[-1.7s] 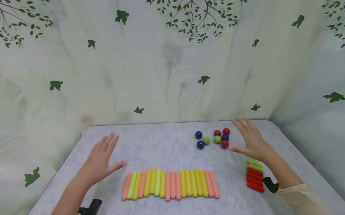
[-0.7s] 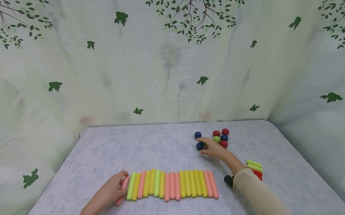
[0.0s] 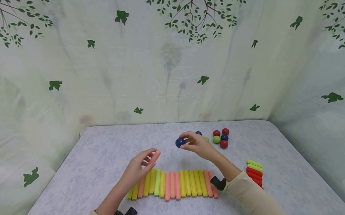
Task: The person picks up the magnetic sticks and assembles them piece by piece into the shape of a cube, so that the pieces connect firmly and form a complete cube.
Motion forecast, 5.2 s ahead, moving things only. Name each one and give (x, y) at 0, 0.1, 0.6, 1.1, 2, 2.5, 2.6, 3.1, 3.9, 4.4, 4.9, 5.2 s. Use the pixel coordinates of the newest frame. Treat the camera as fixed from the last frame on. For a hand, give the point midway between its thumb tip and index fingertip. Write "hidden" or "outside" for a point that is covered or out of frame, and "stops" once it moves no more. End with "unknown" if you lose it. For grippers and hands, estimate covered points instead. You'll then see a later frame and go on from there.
pink magnetic stick: (153, 160) (158, 159) (165, 158) (162, 156) (162, 158) (163, 159) (164, 160) (162, 165) (157, 164) stops
blue magnetic ball: (180, 143) (176, 144) (172, 144) (164, 139) (164, 140) (166, 141) (165, 142) (162, 148) (155, 146) stops
pink magnetic stick: (213, 185) (213, 185) (213, 185) (213, 185) (197, 148) (183, 142) (183, 142) (179, 146) (174, 143) stops
green magnetic ball: (206, 139) (206, 139) (206, 139) (206, 139) (206, 139) (206, 139) (206, 139) (206, 139) (205, 144) (195, 139) (191, 140) (190, 140)
left hand: (151, 156) (157, 156) (163, 152) (158, 146) (158, 148) (159, 149) (160, 148) (166, 146) (160, 145) stops
right hand: (175, 142) (172, 143) (177, 144) (204, 167) (192, 149) (178, 143) (178, 143) (175, 146) (196, 144) (189, 139) (196, 149) (198, 167)

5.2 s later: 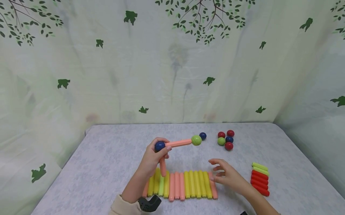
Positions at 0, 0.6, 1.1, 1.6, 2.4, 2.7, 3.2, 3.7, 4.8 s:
pink magnetic stick: (163, 164) (162, 164) (163, 164) (169, 162) (187, 160) (185, 155) stops
blue magnetic ball: (160, 146) (159, 146) (159, 146) (162, 147) (172, 158) (172, 156) (173, 158) stops
green magnetic ball: (196, 140) (196, 140) (197, 139) (196, 134) (186, 127) (180, 127) (176, 129) stops
pink magnetic stick: (213, 185) (215, 180) (202, 156) (204, 150) (201, 136) (194, 132) (189, 131) stops
blue magnetic ball: (203, 136) (203, 136) (203, 136) (203, 136) (203, 136) (203, 136) (203, 136) (203, 136) (200, 129)
left hand: (165, 144) (164, 144) (164, 144) (165, 144) (172, 147) (171, 147) (170, 137) (177, 131) (175, 129)
right hand: (203, 168) (203, 171) (193, 152) (195, 144) (196, 134) (191, 131) (188, 130) (192, 128) (195, 128)

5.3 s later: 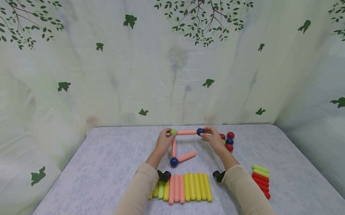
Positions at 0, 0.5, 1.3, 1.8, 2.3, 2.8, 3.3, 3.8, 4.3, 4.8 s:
pink magnetic stick: (187, 157) (189, 159) (189, 160) (190, 159) (192, 162) stops
pink magnetic stick: (187, 133) (188, 140) stops
blue magnetic ball: (201, 132) (200, 139) stops
red magnetic ball: (230, 148) (230, 148) (228, 150) (209, 156) (207, 160) stops
yellow magnetic stick: (208, 188) (208, 188) (208, 188) (208, 188) (208, 188) (208, 188) (210, 189) (209, 149) (206, 148) (204, 150)
left hand: (169, 132) (170, 138) (177, 163) (178, 160) (178, 160) (174, 159) stops
right hand: (197, 131) (199, 135) (221, 149) (203, 154) (200, 159) (203, 165) (199, 182) (203, 142) (199, 140) (197, 140)

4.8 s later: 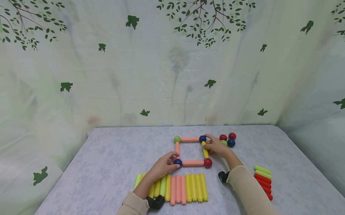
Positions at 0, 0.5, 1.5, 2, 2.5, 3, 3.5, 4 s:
lime green magnetic stick: (138, 180) (138, 180) (138, 180) (134, 188) (134, 177) (159, 152) (171, 140) (192, 143)
short red magnetic stick: (265, 195) (265, 195) (265, 195) (264, 197) (246, 172) (211, 152) (206, 154) (205, 156)
left hand: (175, 160) (175, 160) (137, 176) (134, 186) (132, 168) (152, 145) (165, 136) (184, 138)
right hand: (198, 141) (199, 141) (248, 181) (251, 198) (234, 167) (202, 150) (197, 152) (195, 154)

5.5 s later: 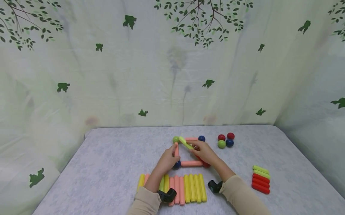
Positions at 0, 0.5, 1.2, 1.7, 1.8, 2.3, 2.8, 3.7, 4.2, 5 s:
yellow magnetic stick: (141, 182) (141, 182) (141, 182) (141, 182) (141, 182) (140, 187) (139, 176) (178, 152) stops
green magnetic ball: (221, 144) (221, 144) (221, 144) (221, 144) (221, 144) (220, 145) (219, 146) (212, 138) (185, 138) (177, 143)
left hand: (173, 149) (173, 150) (173, 149) (165, 143) (159, 143) (140, 174) (139, 167) (173, 146) stops
right hand: (183, 146) (182, 147) (182, 148) (202, 137) (207, 137) (213, 143) (213, 145) (205, 136) (181, 138) (188, 149)

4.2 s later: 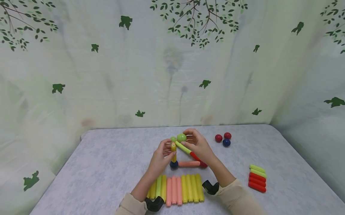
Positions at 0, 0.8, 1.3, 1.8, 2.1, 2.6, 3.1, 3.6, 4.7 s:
green magnetic ball: (182, 138) (174, 143) (173, 142) (173, 142) (173, 143) stops
yellow magnetic stick: (200, 188) (200, 188) (200, 188) (200, 175) (196, 151) (191, 144) stops
blue magnetic ball: (226, 143) (226, 143) (226, 143) (226, 143) (226, 143) (226, 143) (225, 144) (224, 144) (206, 142)
left hand: (169, 145) (170, 145) (171, 143) (171, 141) (172, 142) (177, 143) stops
right hand: (178, 138) (185, 149) (189, 176) (190, 172) (188, 150) (184, 144) (208, 132) (216, 144) (205, 151)

